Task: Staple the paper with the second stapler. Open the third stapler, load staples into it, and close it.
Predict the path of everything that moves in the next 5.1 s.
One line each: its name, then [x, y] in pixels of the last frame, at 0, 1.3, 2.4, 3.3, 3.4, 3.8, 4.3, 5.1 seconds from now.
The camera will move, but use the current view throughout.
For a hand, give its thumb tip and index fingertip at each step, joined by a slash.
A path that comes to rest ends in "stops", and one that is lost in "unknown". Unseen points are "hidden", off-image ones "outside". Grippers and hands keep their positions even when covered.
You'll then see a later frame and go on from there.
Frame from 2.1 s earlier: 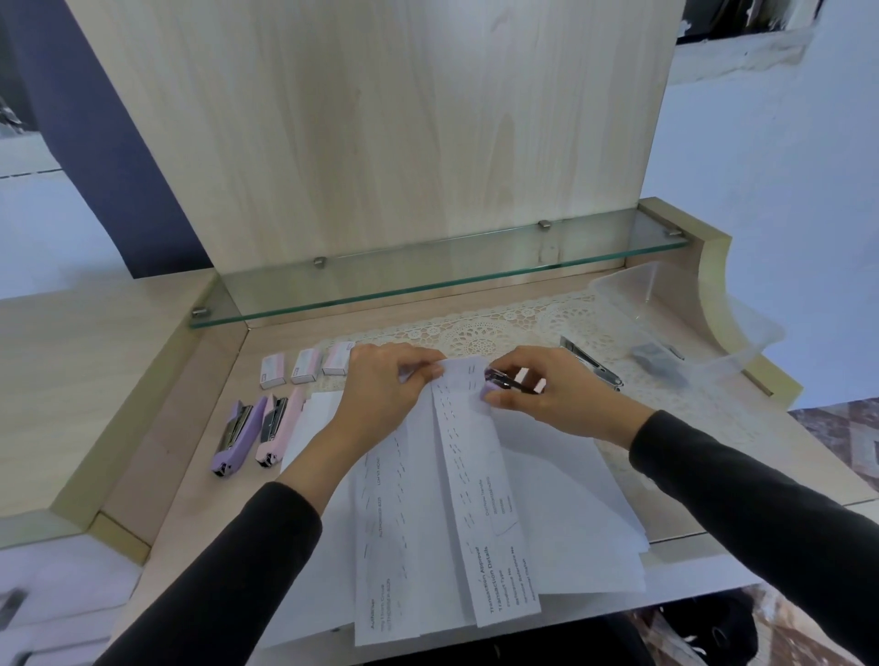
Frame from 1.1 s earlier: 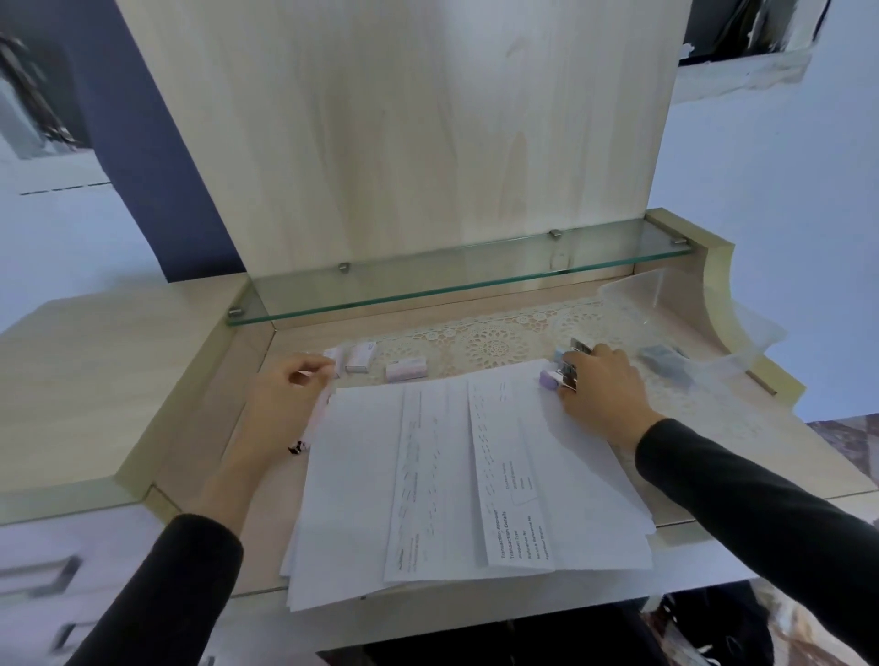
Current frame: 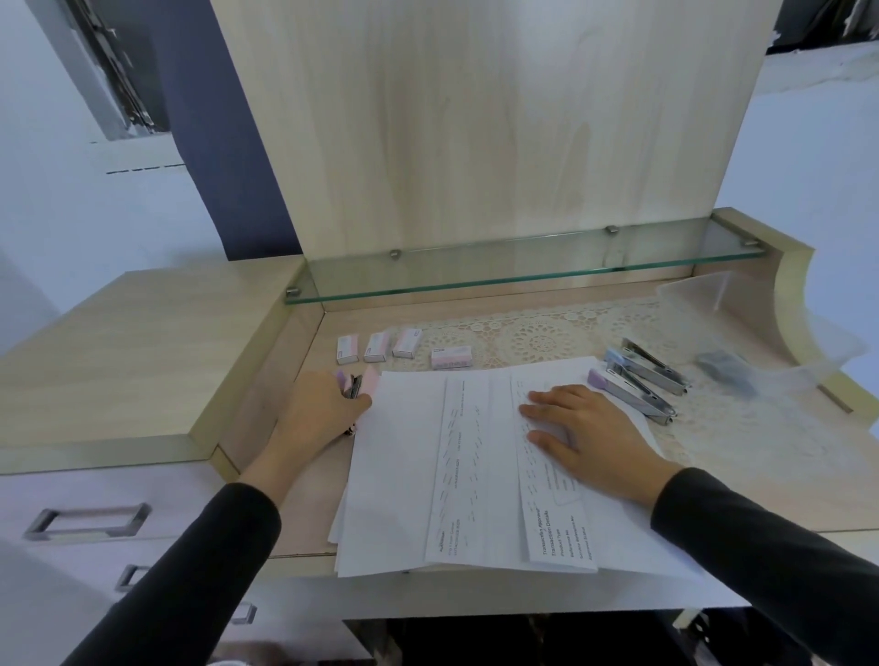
pink stapler: [361, 391] [402, 387] [501, 409] [493, 426] [491, 427] [519, 422] [514, 423] [510, 420]
left hand: [356, 394]/[335, 410] [423, 396]/[407, 373] [497, 396]/[487, 386] [435, 439]/[434, 421] [449, 436]/[449, 414] [502, 430]/[534, 407] [506, 423]/[543, 403] [510, 428]/[513, 410]
right hand: [529, 429]/[519, 410] [524, 389]/[518, 367] [517, 390]/[501, 375] [549, 425]/[539, 416] stops

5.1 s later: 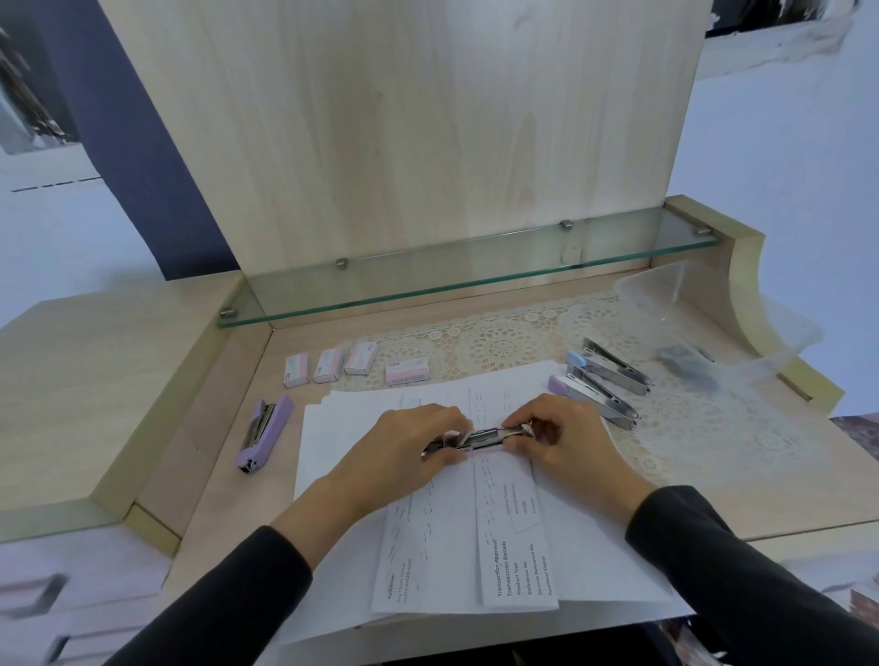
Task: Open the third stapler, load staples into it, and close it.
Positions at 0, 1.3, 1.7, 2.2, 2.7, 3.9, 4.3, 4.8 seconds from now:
pink stapler: [467, 441] [461, 441] [458, 442] [455, 443] [447, 447] [442, 449] stops
left hand: [468, 448]/[470, 428] [449, 449]/[441, 431] [446, 449]/[440, 433] [440, 451]/[436, 434] stops
right hand: [505, 439]/[504, 430] [505, 439]/[506, 427] [503, 443]/[500, 427] [514, 439]/[498, 430] [486, 418]/[482, 424] [467, 424]/[473, 430] [464, 423]/[472, 430] [457, 429]/[461, 440]

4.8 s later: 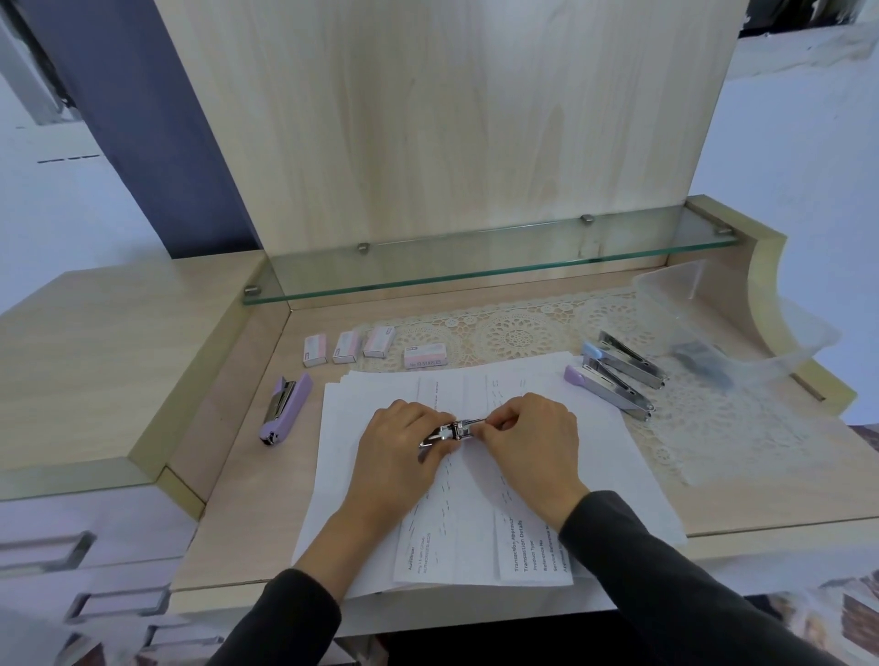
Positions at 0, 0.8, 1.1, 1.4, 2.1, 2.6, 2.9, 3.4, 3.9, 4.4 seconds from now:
pink stapler: [456, 431] [470, 423] [471, 422] [471, 422] [469, 421] [470, 423] [467, 426] [452, 432] stops
short strip of staples: hidden [525, 384] [636, 334] [712, 307] hidden hidden hidden hidden hidden hidden
left hand: [457, 433]/[451, 419] [457, 430]/[450, 419] [457, 432]/[448, 420] [457, 433]/[449, 423] [460, 432]/[449, 421] [458, 433]/[450, 421] [455, 433]/[449, 419] [403, 364]/[401, 353] [436, 361]/[419, 340] [433, 372]/[420, 346]
right hand: [476, 412]/[480, 423] [528, 381]/[544, 386] [637, 326]/[645, 315] [720, 299]/[716, 294] [743, 305]/[722, 301] [540, 397]/[531, 377] [496, 422]/[486, 406] [494, 426]/[486, 411] [493, 428]/[486, 412] [496, 372]/[488, 354]

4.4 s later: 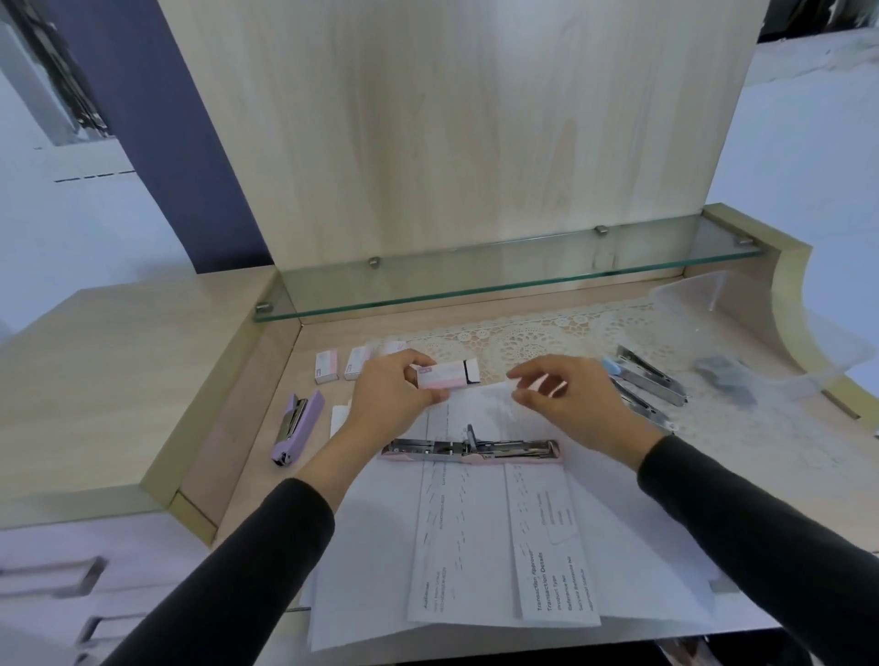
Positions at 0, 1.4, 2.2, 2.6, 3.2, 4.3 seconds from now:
small pink and white staple box: [446, 373] [459, 405] [450, 408] [445, 410] [446, 410] [461, 406]
left hand: [446, 389]/[433, 362] [462, 416]/[457, 387] [448, 417]/[444, 388] [449, 418]/[442, 389] [449, 418]/[442, 389] [448, 399]/[438, 370]
right hand: [512, 390]/[503, 371] [505, 397]/[494, 400] [504, 392]/[497, 391] [475, 395]/[469, 388] [475, 407]/[474, 395] [523, 411]/[512, 396]

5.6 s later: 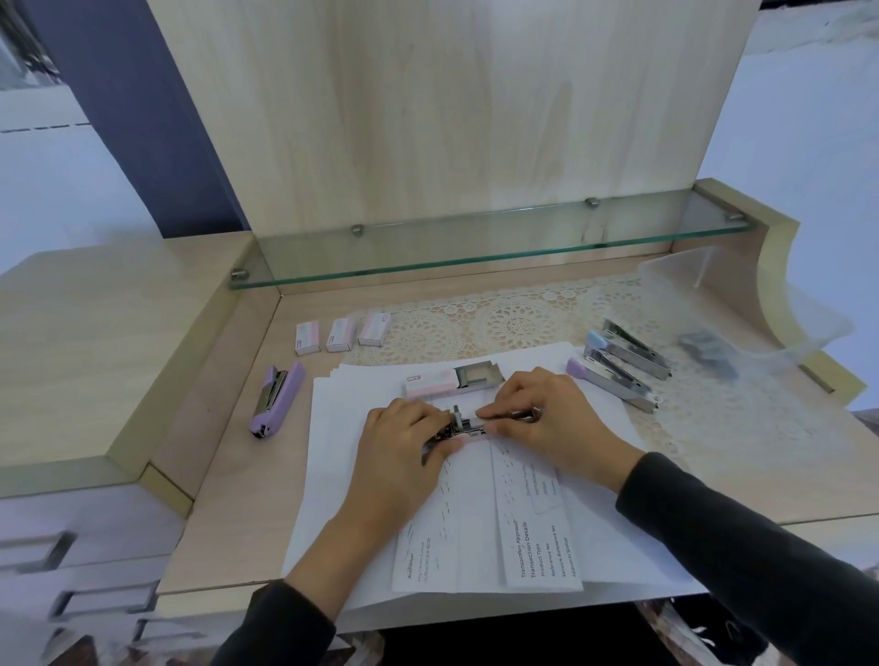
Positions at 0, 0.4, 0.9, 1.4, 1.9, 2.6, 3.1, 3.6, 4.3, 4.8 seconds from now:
small pink and white staple box: [445, 380] [445, 380] [445, 380] [445, 380] [445, 380] [431, 383] [429, 366] [407, 335] [412, 341] [412, 341]
left hand: [460, 430]/[448, 426] [459, 430]/[447, 427] [462, 430]/[452, 421] [466, 437]/[454, 416] [469, 434]/[452, 411] [428, 395]/[423, 362] [436, 373]/[433, 343] [419, 343]/[404, 319] [470, 444]/[466, 394] [483, 459]/[497, 427]
right hand: [481, 420]/[473, 407] [482, 428]/[472, 412] [518, 425]/[512, 419] [519, 426]/[505, 418] [518, 408]/[513, 399] [462, 365]/[469, 359] [461, 352]/[454, 356] [490, 348]/[483, 349] [504, 438]/[501, 416] [503, 438]/[498, 417]

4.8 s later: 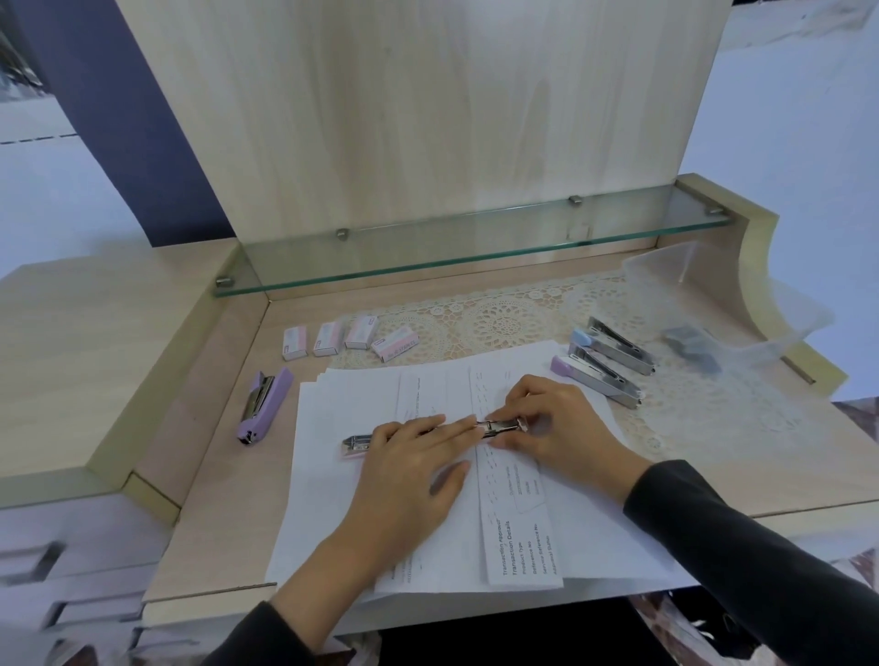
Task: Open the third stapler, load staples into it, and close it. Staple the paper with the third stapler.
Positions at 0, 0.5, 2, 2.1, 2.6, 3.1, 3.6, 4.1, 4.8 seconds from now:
pink stapler: [464, 433] [438, 437] [509, 403] [528, 400] [591, 375] [557, 374] [538, 366] [533, 355] [538, 353]
folded printed paper: [467, 483] [467, 483] [467, 483] [467, 483] [474, 487] [475, 483] [467, 453] [474, 446] [466, 449]
left hand: [467, 459]/[481, 427] [388, 458]/[383, 420] [476, 397]/[475, 365] [461, 370]/[464, 356] [487, 396]/[480, 357] [476, 351]/[480, 340] [474, 315]/[480, 302] [479, 302]/[482, 279] [477, 307]/[483, 280]
right hand: [487, 437]/[482, 417] [486, 436]/[487, 418] [483, 430]/[499, 395] [502, 424]/[525, 386] [552, 375]/[564, 372] [533, 368]/[532, 364] [511, 357]/[513, 354] [496, 358]/[503, 363] [507, 363]/[512, 357]

